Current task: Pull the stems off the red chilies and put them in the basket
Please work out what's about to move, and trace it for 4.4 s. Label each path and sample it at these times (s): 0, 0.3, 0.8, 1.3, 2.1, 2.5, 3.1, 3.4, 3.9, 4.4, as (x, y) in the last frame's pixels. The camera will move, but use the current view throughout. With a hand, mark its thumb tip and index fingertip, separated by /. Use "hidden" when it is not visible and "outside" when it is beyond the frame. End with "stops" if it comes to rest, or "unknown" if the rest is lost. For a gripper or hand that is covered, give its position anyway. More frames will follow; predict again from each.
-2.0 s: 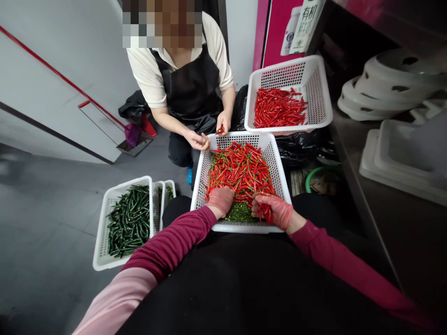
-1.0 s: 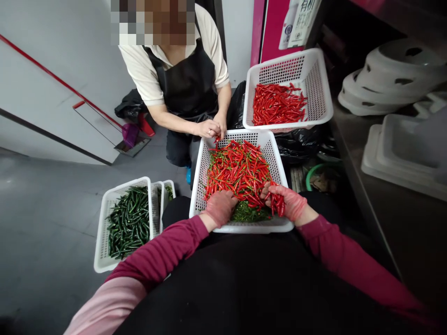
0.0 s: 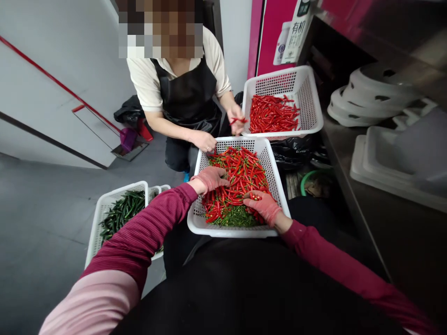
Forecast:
bunch of red chilies: (256, 207) (245, 211) (247, 208) (248, 216) (264, 215) (266, 216) (268, 214) (251, 210) (252, 215) (249, 205)
left hand: (231, 183)/(224, 182) (235, 191)/(233, 196) (246, 199)/(237, 207) (245, 202)/(238, 217) (230, 200)/(227, 198) (246, 222)/(243, 219) (240, 192)/(241, 191) (244, 191)/(244, 190) (235, 179)/(236, 185) (246, 208)/(242, 209)
right hand: (243, 200)/(245, 198) (235, 203)/(232, 205) (239, 213)/(240, 213) (245, 225)/(245, 223) (253, 203)/(253, 198) (256, 201)/(255, 204) (259, 200)/(259, 198) (240, 202)/(240, 196) (241, 206)/(242, 205) (239, 212)/(242, 202)

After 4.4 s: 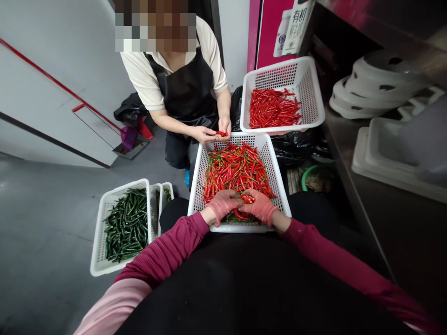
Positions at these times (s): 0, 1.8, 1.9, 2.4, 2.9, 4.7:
left hand: (245, 203)/(241, 205) (233, 212)/(241, 203) (232, 213)/(241, 204) (247, 190)/(243, 195) (240, 209)/(243, 208) unknown

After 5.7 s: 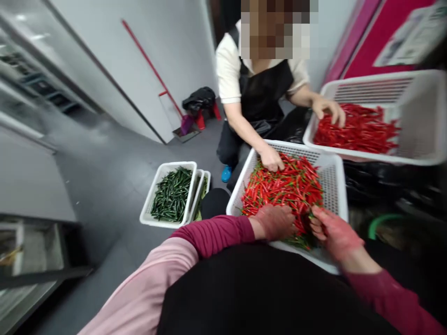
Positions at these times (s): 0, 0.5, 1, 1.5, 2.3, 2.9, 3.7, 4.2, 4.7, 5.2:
bunch of red chilies: (320, 226) (288, 215) (315, 219) (343, 228) (334, 229) (312, 211) (320, 208) (333, 221) (313, 219) (294, 214)
right hand: (304, 208)/(308, 215) (274, 215)/(275, 214) (305, 212)/(305, 206) (335, 209)/(331, 207) (327, 210)/(323, 208) (306, 197)/(305, 201) (308, 200)/(310, 204) (330, 205)/(326, 202) (298, 211)/(300, 210) (281, 202)/(288, 202)

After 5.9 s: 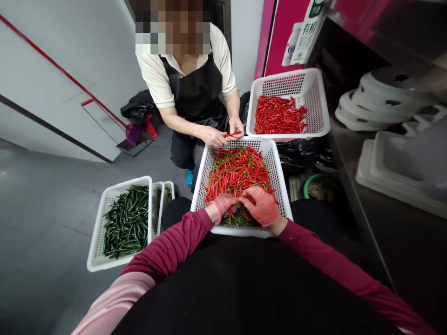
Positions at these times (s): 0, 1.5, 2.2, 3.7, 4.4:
bunch of red chilies: (249, 200) (250, 209) (260, 208) (286, 197) (277, 204)
left hand: (243, 198)/(239, 206) (247, 186)/(247, 196) unknown
right hand: (244, 194)/(248, 195) (239, 204)/(244, 206) (254, 195)/(256, 197) (277, 192)/(273, 189) (268, 191)/(270, 195)

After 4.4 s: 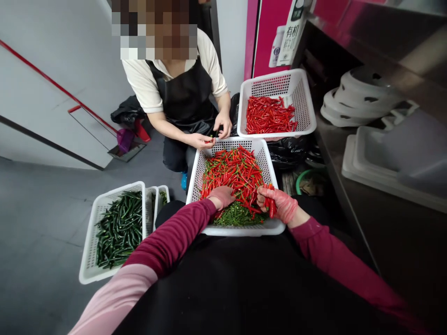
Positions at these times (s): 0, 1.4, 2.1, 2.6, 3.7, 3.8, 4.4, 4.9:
bunch of red chilies: (270, 202) (253, 203) (255, 201) (250, 203) hidden hidden hidden hidden
right hand: (260, 190)/(262, 194) (241, 199)/(243, 198) (246, 207)/(245, 202) (239, 199)/(240, 197) unknown

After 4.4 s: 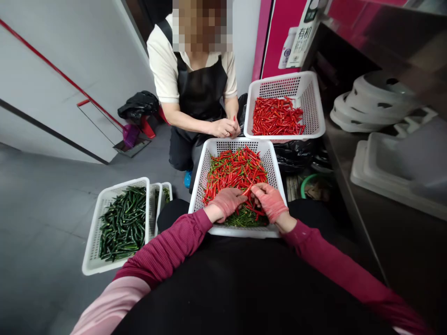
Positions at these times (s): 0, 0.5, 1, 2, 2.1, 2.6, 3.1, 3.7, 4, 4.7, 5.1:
bunch of red chilies: (256, 197) (260, 203) (265, 199) (256, 209) (254, 211) (255, 211) (277, 198) (261, 202) (258, 205) (254, 205) (253, 210)
left hand: (250, 197)/(245, 205) (247, 225)/(240, 222) (248, 204)/(243, 202) (250, 197)/(249, 203) (248, 197)/(245, 202) (249, 194)/(249, 205) (249, 207)/(244, 205) (253, 214)/(247, 205) (251, 210)/(246, 206) (254, 206)/(243, 210) (250, 218)/(239, 222)
right hand: (250, 188)/(251, 192) (256, 188)/(258, 197) (259, 192)/(259, 192) (249, 192)/(249, 199) (245, 200)/(246, 206) (251, 200)/(255, 209) (271, 185)/(277, 193) (260, 203)/(252, 196) (258, 204)/(251, 198) (249, 208)/(245, 202) (245, 221)/(248, 223)

